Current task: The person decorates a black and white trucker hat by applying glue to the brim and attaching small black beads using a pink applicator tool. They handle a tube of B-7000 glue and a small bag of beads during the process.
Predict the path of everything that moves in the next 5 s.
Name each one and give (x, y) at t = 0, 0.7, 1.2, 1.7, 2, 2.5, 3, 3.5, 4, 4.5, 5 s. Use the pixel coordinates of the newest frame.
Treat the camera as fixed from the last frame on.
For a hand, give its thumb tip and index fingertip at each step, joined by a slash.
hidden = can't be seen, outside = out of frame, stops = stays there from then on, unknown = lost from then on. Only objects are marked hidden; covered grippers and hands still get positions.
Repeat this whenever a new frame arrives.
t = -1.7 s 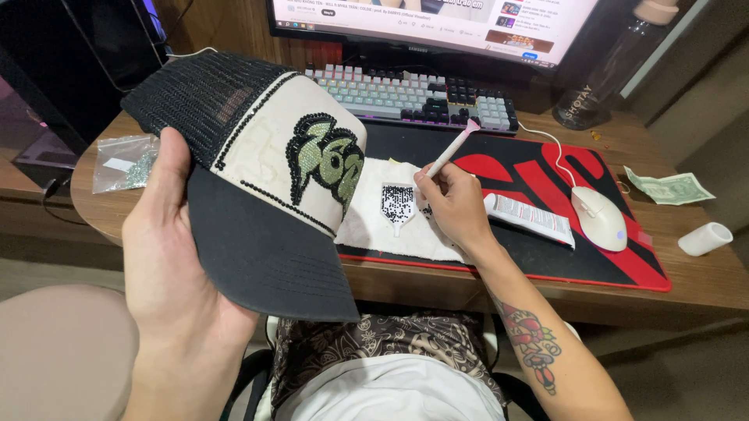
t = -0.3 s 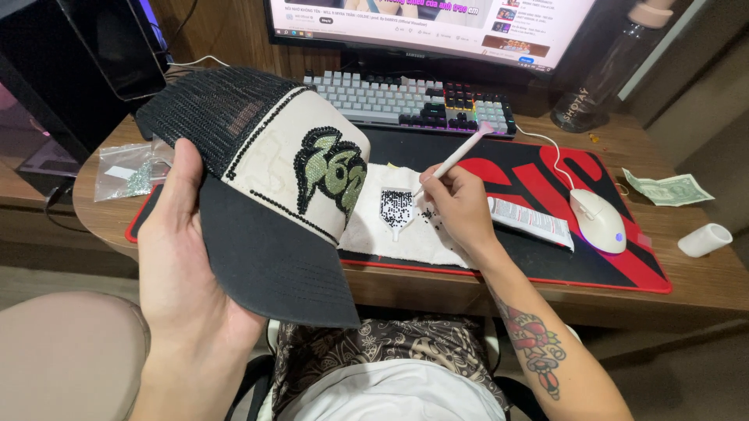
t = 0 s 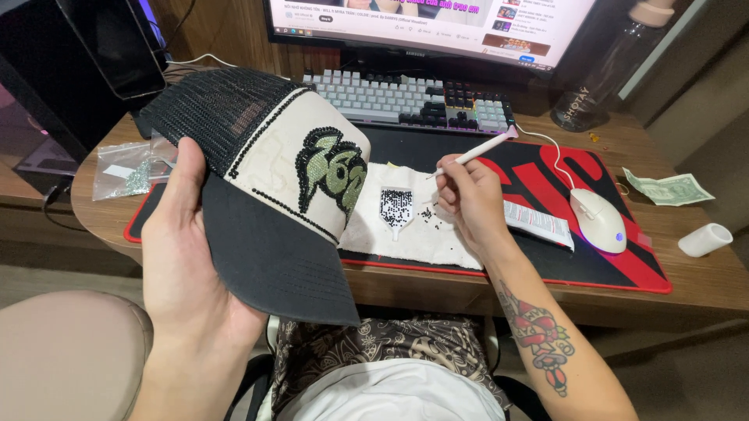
black and white trucker hat: (262, 181) (296, 190) (291, 190) (334, 204) (353, 222) (274, 160) (259, 161) stops
white and pink applicator pen: (470, 154) (478, 150) (485, 148) (532, 136) (602, 171) (492, 151) (489, 151) (491, 151) (496, 152) (509, 155) (510, 157)
left hand: (189, 144)/(260, 113) (233, 147)/(296, 126) (231, 145)/(294, 126) (279, 165)/(344, 151) (301, 192)/(358, 174) (204, 123)/(260, 105) (195, 150)/(209, 160) (195, 156)/(196, 166) (445, 210)/(441, 175) (432, 197)/(440, 190) (430, 190)/(435, 175)
right hand: (443, 162)/(438, 168) (445, 160)/(438, 165) (453, 155)/(442, 162) (495, 141)/(481, 153) (521, 177)/(508, 180) (465, 150)/(455, 156) (470, 146)/(457, 151) (473, 145)/(459, 150) (484, 141)/(468, 145) (504, 141)/(487, 144) (507, 142)/(490, 144)

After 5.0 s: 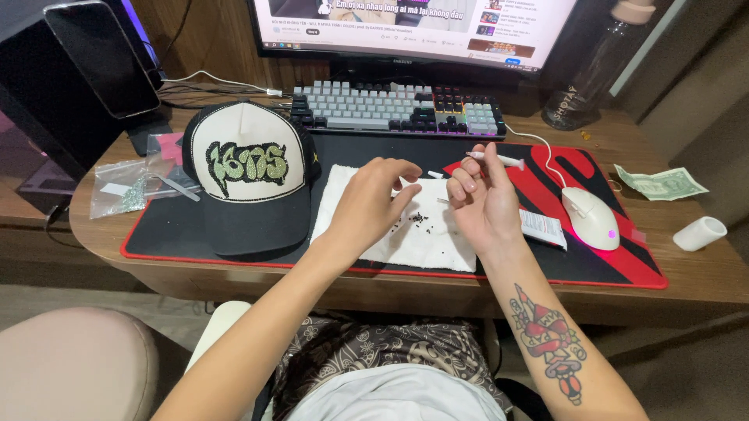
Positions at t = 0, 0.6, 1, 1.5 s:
black and white trucker hat: (248, 174) (248, 174) (248, 174) (243, 160)
left hand: (418, 195)/(423, 180) (419, 205)/(418, 196) (217, 263)/(245, 259) (152, 195)/(207, 163)
right hand: (493, 144)/(477, 147) (484, 145)/(467, 148) (480, 149)/(469, 152) (471, 157)/(458, 157)

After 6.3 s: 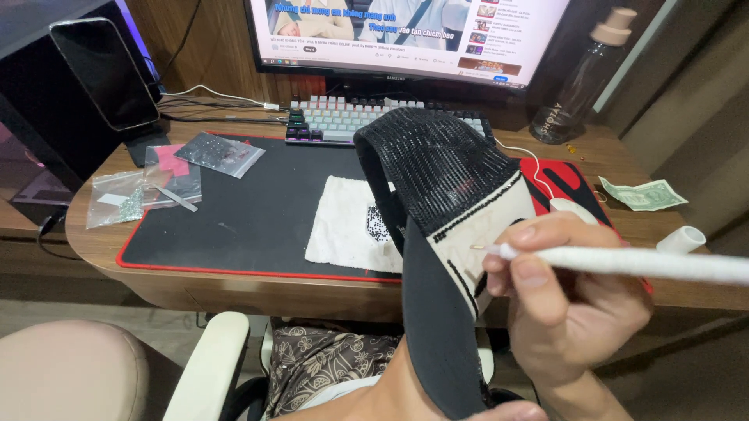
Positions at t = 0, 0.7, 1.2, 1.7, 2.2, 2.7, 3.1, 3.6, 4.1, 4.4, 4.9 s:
black and white trucker hat: hidden (244, 145) (256, 147) (266, 150) (272, 148) (273, 149) (310, 156) (401, 198) (420, 213) stops
white and pink applicator pen: (626, 262) (451, 178) (426, 180) (413, 186) (414, 187) (432, 176) (483, 151) (585, 194) (586, 274) stops
right hand: (526, 250)/(525, 242) (418, 196)/(415, 192) (399, 201)/(397, 199) (392, 206)/(393, 216) (391, 207)/(393, 217) (402, 195)/(397, 192) (478, 147)/(469, 146) (507, 197)/(510, 187) (482, 237)/(482, 225) (475, 239)/(477, 225) (470, 235)/(470, 226)

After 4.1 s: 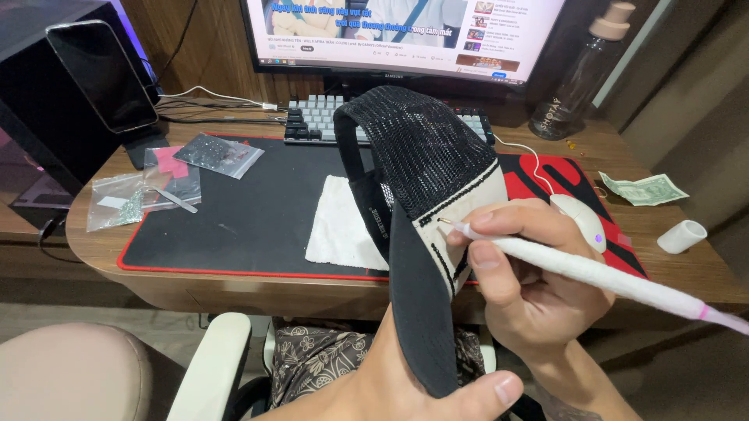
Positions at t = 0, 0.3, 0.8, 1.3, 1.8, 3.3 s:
black and white trucker hat: (421, 213) (420, 215) (419, 215) (419, 215) (419, 216) (353, 181)
white and pink applicator pen: (591, 272) (590, 277) (586, 274) (583, 272) (581, 271) (519, 159)
left hand: (509, 382)/(459, 226) (509, 380)/(461, 224) (507, 380)/(457, 229) (508, 379)/(462, 227) (507, 381)/(457, 228) (357, 251)/(370, 226)
right hand: (484, 236)/(484, 224) (478, 239)/(479, 225) (473, 235)/(472, 226) (470, 233)/(470, 227) (469, 234)/(468, 226) (492, 155)/(490, 151)

